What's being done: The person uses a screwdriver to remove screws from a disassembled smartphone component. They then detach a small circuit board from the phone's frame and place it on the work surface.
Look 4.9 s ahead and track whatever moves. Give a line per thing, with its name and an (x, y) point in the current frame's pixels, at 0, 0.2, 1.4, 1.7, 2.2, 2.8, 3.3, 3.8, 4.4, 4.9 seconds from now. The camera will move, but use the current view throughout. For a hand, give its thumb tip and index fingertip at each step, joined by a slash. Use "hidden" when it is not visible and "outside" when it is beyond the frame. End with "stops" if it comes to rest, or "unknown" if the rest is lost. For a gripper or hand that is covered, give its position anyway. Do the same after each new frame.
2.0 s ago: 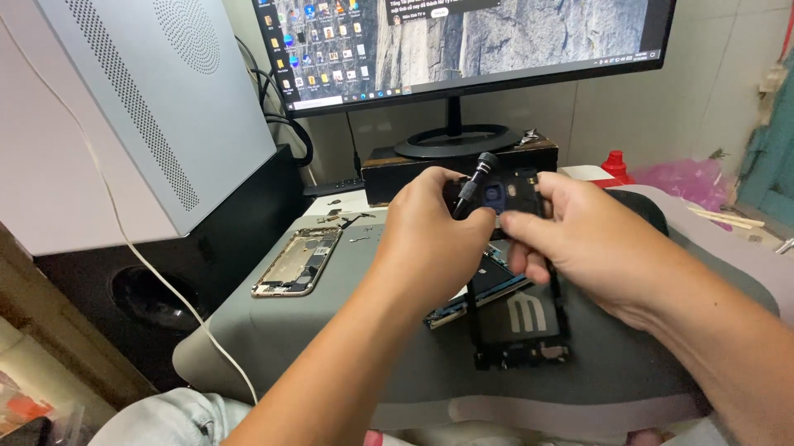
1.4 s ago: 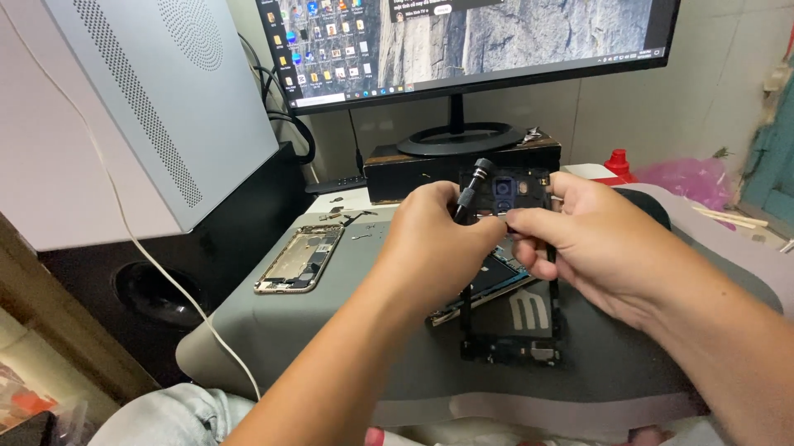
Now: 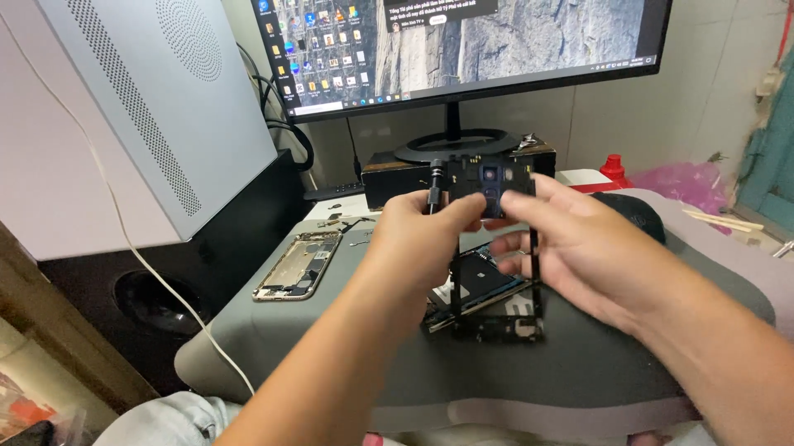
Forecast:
black phone midframe: (494, 248) (493, 221) (552, 169) (543, 182) (527, 207) (510, 242) (513, 237) (503, 252) (504, 245) (508, 253)
black precision screwdriver: (434, 202) (418, 186) (383, 269) (349, 264) stops
small circuit with orange flex cable: hidden hidden hidden hidden hidden (454, 179) (465, 200) (472, 205) (453, 198) (469, 183)
left hand: (478, 200)/(475, 214) (465, 169)/(459, 191) (381, 265)/(407, 259) (303, 215)/(323, 213) (315, 215)/(319, 224) (437, 193)/(428, 191) (454, 201)/(450, 201) (461, 186)/(463, 187) (425, 191)/(450, 175) (447, 187)/(454, 192)
right hand: (504, 196)/(478, 189) (514, 174)/(445, 184) (583, 130)/(513, 141) (577, 133)/(511, 153) (532, 184)/(528, 189) (509, 215)/(509, 169) (509, 188)/(481, 196) (488, 194)/(484, 232) (514, 200)/(486, 176) (512, 215)/(497, 236)

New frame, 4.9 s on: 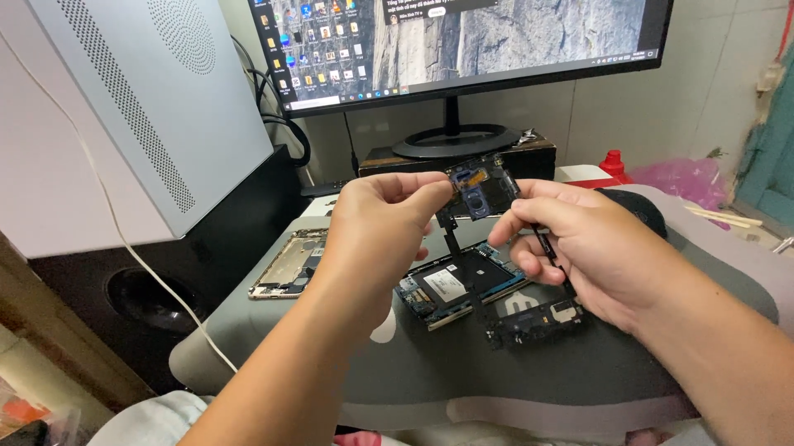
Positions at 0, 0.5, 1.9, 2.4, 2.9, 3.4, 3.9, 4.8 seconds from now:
black phone midframe: (509, 250) (497, 255) (502, 262) (506, 267) (511, 275) (509, 269) (506, 270) (520, 265)
small circuit with orange flex cable: (469, 178) (487, 201) (487, 215) (490, 218) (491, 225) (489, 221) (489, 224) (498, 210)
left hand: (446, 183)/(454, 187) (461, 199)/(468, 205) (461, 219)/(435, 181) (466, 221)/(441, 188) (477, 227)/(451, 203) (469, 222)/(446, 198) (463, 228)/(450, 202) (456, 222)/(466, 219)
right hand: (512, 211)/(498, 233) (500, 215)/(488, 240) (501, 203)/(506, 247) (498, 205)/(511, 249) (497, 215)/(506, 263) (504, 217)/(519, 243) (501, 213)/(509, 224) (521, 202)/(524, 228)

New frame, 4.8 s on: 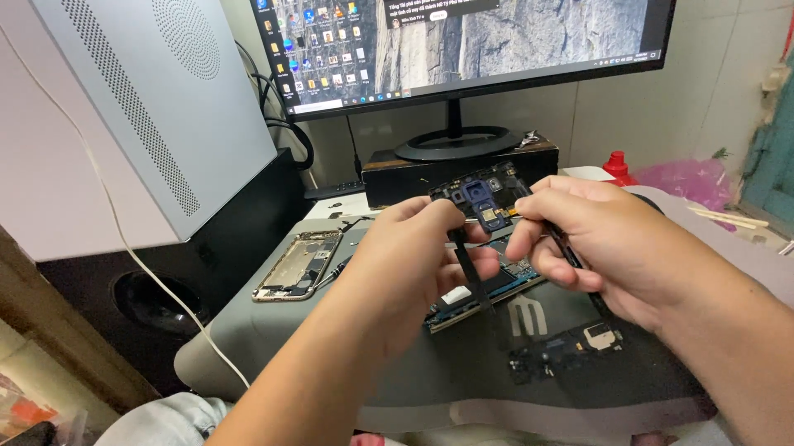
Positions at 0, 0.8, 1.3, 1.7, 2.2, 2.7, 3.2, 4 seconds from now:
black phone midframe: (522, 268) (513, 271) (503, 272) (504, 273) (497, 254) (481, 263) (496, 285) (491, 287)
small circuit with orange flex cable: (500, 213) (491, 218) (491, 222) (491, 222) (487, 205) (479, 214) (485, 221) (494, 231)
left hand: (458, 225)/(468, 221) (438, 219)/(454, 223) (472, 227)/(452, 224) (473, 224)/(418, 197) (471, 210)/(454, 209) (456, 216)/(450, 207) (472, 233)/(466, 220) (475, 233)/(450, 218)
right hand: (523, 205)/(526, 231) (510, 209)/(518, 223) (505, 213)/(515, 232) (507, 215)/(519, 232) (490, 205)/(481, 233) (485, 213)/(489, 253) (491, 236)/(487, 261) (501, 234)/(479, 251)

